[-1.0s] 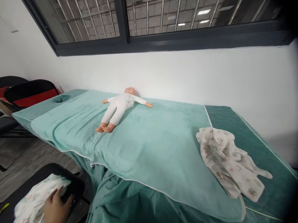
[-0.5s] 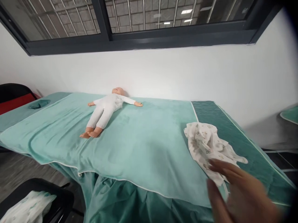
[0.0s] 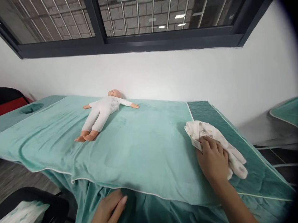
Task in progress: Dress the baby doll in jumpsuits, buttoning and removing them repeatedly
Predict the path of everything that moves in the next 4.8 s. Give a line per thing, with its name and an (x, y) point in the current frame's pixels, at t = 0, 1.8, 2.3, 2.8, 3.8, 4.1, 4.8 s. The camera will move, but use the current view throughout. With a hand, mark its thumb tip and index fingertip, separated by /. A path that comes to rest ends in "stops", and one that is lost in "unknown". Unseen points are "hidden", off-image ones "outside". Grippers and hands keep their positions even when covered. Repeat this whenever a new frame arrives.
white patterned button-up baby top: (219, 149) (161, 135) (162, 135) (165, 133) (182, 145) (162, 126) (154, 139)
crumpled cream patterned baby garment: (204, 133) (175, 120) (165, 128) (183, 133) (215, 142) stops
left hand: (126, 200)/(124, 210) (153, 122)/(157, 121) (156, 126)/(157, 122) (155, 121)/(156, 120) (134, 101)/(142, 98) (133, 109)/(133, 111) (149, 128)/(149, 125)
right hand: (199, 146)/(199, 140) (180, 110)/(173, 109) (168, 136)/(168, 124) unknown

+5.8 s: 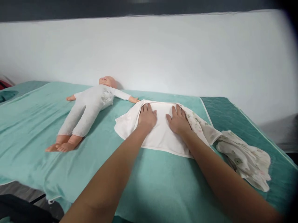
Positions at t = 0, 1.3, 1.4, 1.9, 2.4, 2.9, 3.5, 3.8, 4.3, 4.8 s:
white patterned button-up baby top: (162, 127) (161, 127) (161, 128) (153, 128) (155, 129) (163, 128) (165, 131) (162, 130) stops
left hand: (155, 110)/(148, 104) (155, 126)/(149, 117) (155, 127)/(149, 118) (131, 124)/(132, 119) (115, 113)/(115, 113) (115, 104)/(114, 104) (124, 125)/(119, 121) (118, 127)/(118, 122) (114, 124)/(114, 120) (114, 122)/(114, 119)
right hand: (168, 115)/(174, 107) (168, 123)/(175, 116) (170, 124)/(173, 118) (162, 131)/(156, 124) (145, 119)/(146, 113) (133, 127)/(138, 116) (140, 139)/(137, 133) (152, 145)/(151, 148) (197, 121)/(196, 117) (211, 127)/(212, 127)

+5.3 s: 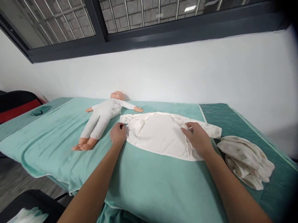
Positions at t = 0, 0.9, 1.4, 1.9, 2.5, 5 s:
baby doll with white cloth body: (108, 109) (108, 109) (108, 109) (108, 109) (108, 109) (135, 113)
left hand: (123, 127)/(124, 126) (123, 127)/(125, 126) (123, 127)/(125, 127) (123, 127)/(125, 126) (123, 128)/(125, 127) (124, 124)/(131, 127)
right hand: (184, 129)/(185, 126) (193, 129)/(191, 127) (202, 128)/(202, 124) (176, 143)/(181, 148) (171, 141)/(168, 137) unknown

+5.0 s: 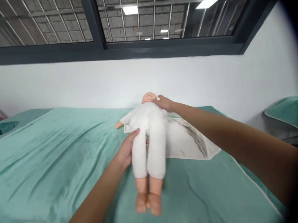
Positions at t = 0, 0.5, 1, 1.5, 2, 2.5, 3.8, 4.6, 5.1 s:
baby doll with white cloth body: (148, 119) (172, 125) (175, 125) (172, 125) (177, 126) (175, 127) (174, 124) (182, 122) (182, 122)
white patterned button-up baby top: (176, 138) (176, 138) (172, 140) (162, 142) (163, 141) (161, 141) (158, 138) (160, 139) (161, 137)
left hand: (140, 131)/(146, 134) (170, 135)/(169, 133) (159, 122)/(162, 129) (156, 127)/(158, 129) (146, 123)/(146, 125) (149, 126)/(148, 126) (149, 121)/(150, 122) (146, 125)/(146, 125) (153, 123)/(152, 122)

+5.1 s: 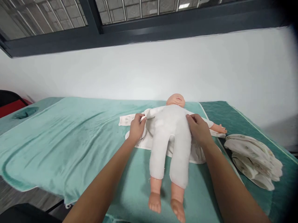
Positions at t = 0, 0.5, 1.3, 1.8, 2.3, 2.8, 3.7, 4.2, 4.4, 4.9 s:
baby doll with white cloth body: (172, 123) (172, 123) (172, 123) (172, 123) (172, 123) (172, 123) (172, 123) (161, 119) stops
white patterned button-up baby top: (150, 133) (184, 143) (179, 142) (180, 142) (159, 125) (161, 128) (184, 139) (185, 136) (185, 134) (186, 130)
left hand: (145, 117)/(144, 117) (155, 109)/(156, 110) (160, 105)/(161, 107) (165, 120)/(168, 120) (149, 136)/(148, 141) (171, 105)/(172, 106) (190, 115)/(194, 112) (185, 115)/(189, 114) (187, 115)/(188, 115) (189, 113)/(190, 111)
right hand: (188, 115)/(188, 119) (179, 118)/(179, 115) (177, 119)/(175, 123) (177, 119)/(174, 122) (178, 119)/(175, 116) (177, 118)/(175, 116) (229, 114)/(228, 117) unknown

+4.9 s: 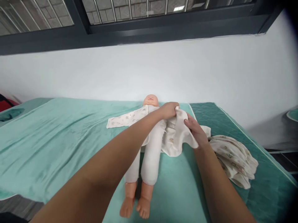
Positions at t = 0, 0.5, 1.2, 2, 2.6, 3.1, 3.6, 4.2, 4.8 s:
white patterned button-up baby top: (171, 133) (149, 129) (148, 131) (147, 132) (146, 133) (149, 131) (153, 126) (153, 125) (149, 127)
left hand: (175, 116)/(177, 114) (143, 108)/(146, 108) (131, 156)/(132, 145) (125, 154)/(128, 147) (122, 154)/(123, 152) (127, 135)/(131, 136) (137, 118)/(143, 117) unknown
right hand: (183, 119)/(176, 113) (172, 131)/(164, 123) (171, 157)/(170, 150) (172, 155)/(172, 146) (152, 158)/(145, 146) (176, 130)/(172, 130) (176, 119)/(170, 117) (195, 123)/(206, 118) (153, 108)/(156, 111)

